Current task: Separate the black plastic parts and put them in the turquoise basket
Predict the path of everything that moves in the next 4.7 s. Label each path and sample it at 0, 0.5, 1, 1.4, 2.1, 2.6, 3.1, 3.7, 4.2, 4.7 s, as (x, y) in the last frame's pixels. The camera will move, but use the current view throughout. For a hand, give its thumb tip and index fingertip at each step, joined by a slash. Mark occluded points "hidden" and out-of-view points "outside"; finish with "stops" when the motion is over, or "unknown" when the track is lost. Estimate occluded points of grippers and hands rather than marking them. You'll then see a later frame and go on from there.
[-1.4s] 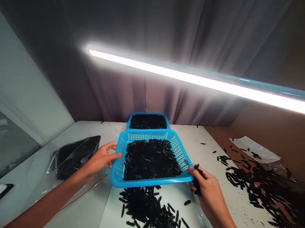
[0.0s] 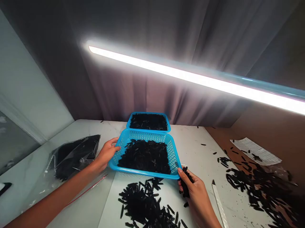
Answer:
bunch of black plastic parts: (185, 182) (183, 181) (183, 182) (183, 182) (181, 192) (179, 194) (181, 195) (184, 196) (183, 198) (172, 203)
left hand: (122, 146)/(123, 139) (139, 156)/(140, 152) (140, 153)/(141, 147) (142, 161)/(147, 155) (166, 179)/(176, 168) (165, 185)/(170, 182) (166, 179)/(167, 179) (168, 182)/(168, 184) (166, 178)/(166, 188) (166, 192)/(172, 192)
right hand: (176, 167)/(177, 178) (175, 167)/(177, 175) (176, 166)/(176, 174) (176, 167)/(176, 174) (173, 178)/(170, 177) (167, 182)/(167, 188) (169, 181)/(170, 186) (171, 182)/(172, 182) (171, 182)/(171, 190) (156, 197)/(154, 195)

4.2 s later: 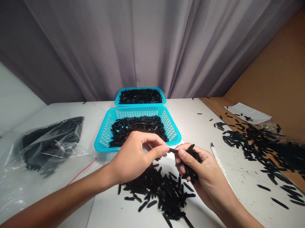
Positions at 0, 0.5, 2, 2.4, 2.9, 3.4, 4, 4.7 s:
bunch of black plastic parts: (191, 162) (177, 170) (190, 163) (189, 162) (190, 165) (180, 174) (181, 170) (188, 166)
left hand: (169, 145)/(169, 155) (170, 160)/(177, 159) (170, 149)/(169, 147) (169, 147)/(169, 151) (170, 146)/(169, 153) (169, 162)/(171, 159) (168, 155)/(172, 149) (166, 151)/(170, 150)
right hand: (176, 148)/(175, 157) (158, 168)/(155, 166) (175, 150)/(175, 156) (175, 150)/(173, 154) (175, 148)/(175, 158) (170, 146)/(166, 169) (166, 151)/(166, 163) (172, 147)/(176, 161)

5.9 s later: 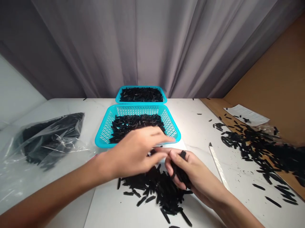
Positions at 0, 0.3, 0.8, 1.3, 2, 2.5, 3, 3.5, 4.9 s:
bunch of black plastic parts: (182, 170) (180, 176) (183, 174) (185, 179) (184, 162) (190, 162) (190, 163) stops
left hand: (166, 151)/(173, 144) (168, 163)/(172, 163) (167, 157)/(174, 154) (168, 162)/(164, 160) (165, 151)/(165, 149) (166, 151)/(169, 150) (165, 152)/(169, 152) (165, 150)/(165, 152) (170, 154)/(177, 155)
right hand: (167, 150)/(169, 171) (162, 167)/(168, 181) (164, 165)/(169, 171) (169, 167)/(176, 177) (170, 147)/(167, 147) (173, 148)/(172, 147) (172, 148)/(172, 152) (172, 148)/(174, 154) (176, 146)/(176, 156)

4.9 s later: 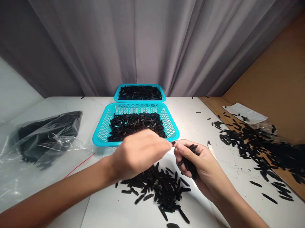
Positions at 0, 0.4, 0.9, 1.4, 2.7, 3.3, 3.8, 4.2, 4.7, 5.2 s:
bunch of black plastic parts: (190, 162) (194, 164) (183, 165) (185, 162) (188, 160) (177, 163) (181, 159) (183, 159) stops
left hand: (168, 153)/(175, 153) (162, 163)/(174, 170) (171, 164)/(175, 162) (168, 148)/(172, 147) (153, 127)/(153, 121) (165, 149)/(171, 150) (171, 147)/(171, 147) (169, 143)/(170, 142) (169, 142)/(170, 142) (173, 151)/(174, 145)
right hand: (175, 144)/(174, 154) (177, 145)/(171, 146) (173, 142)/(170, 155) (171, 146)/(169, 152) (180, 138)/(172, 144) (173, 144)/(167, 145) (170, 144)/(168, 151) (172, 143)/(172, 153) (172, 141)/(173, 152) (174, 142)/(177, 155)

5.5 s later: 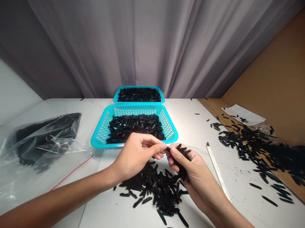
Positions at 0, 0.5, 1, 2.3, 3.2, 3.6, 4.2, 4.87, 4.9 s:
bunch of black plastic parts: (182, 161) (183, 160) (175, 166) (184, 159) (185, 161) (184, 164) (186, 163) (174, 167) (173, 168)
left hand: (169, 145)/(168, 151) (168, 146)/(168, 146) (171, 166)/(173, 156) (167, 146)/(167, 144) (144, 120)/(144, 109) (169, 154)/(174, 152) (170, 145)/(168, 146) (162, 145)/(166, 137) (166, 154)/(171, 148)
right hand: (169, 144)/(171, 156) (170, 144)/(173, 157) (175, 141)/(165, 151) (169, 146)/(167, 147) (172, 143)/(174, 153) (170, 145)/(172, 155) (173, 145)/(175, 157) (156, 161)/(158, 165) (155, 164)/(158, 168)

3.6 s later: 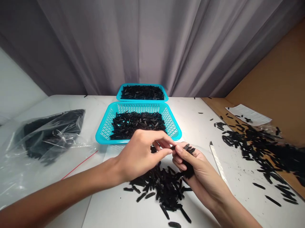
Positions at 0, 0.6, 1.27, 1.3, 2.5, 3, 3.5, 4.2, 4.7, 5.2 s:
bunch of black plastic parts: (188, 161) (191, 160) (178, 164) (177, 165) (191, 156) (199, 153) (183, 165) (188, 160) (189, 160) (187, 162)
small black plastic part: hidden hidden hidden hidden (172, 144) (188, 164) (226, 170) stops
left hand: (173, 151)/(179, 149) (175, 143)/(173, 143) (167, 142)/(170, 134) (171, 151)/(176, 145) (170, 144)/(171, 143) (171, 145)/(175, 140) (172, 150)/(177, 155) (171, 142)/(171, 143) (170, 141)/(171, 141) (148, 116)/(150, 115)
right hand: (175, 143)/(176, 152) (178, 142)/(179, 154) (160, 158)/(161, 161) (159, 160)/(162, 164) (173, 147)/(170, 148) (199, 128)/(190, 127) (176, 139)/(170, 157) (173, 145)/(174, 155) (174, 146)/(175, 156) (179, 140)/(168, 142)

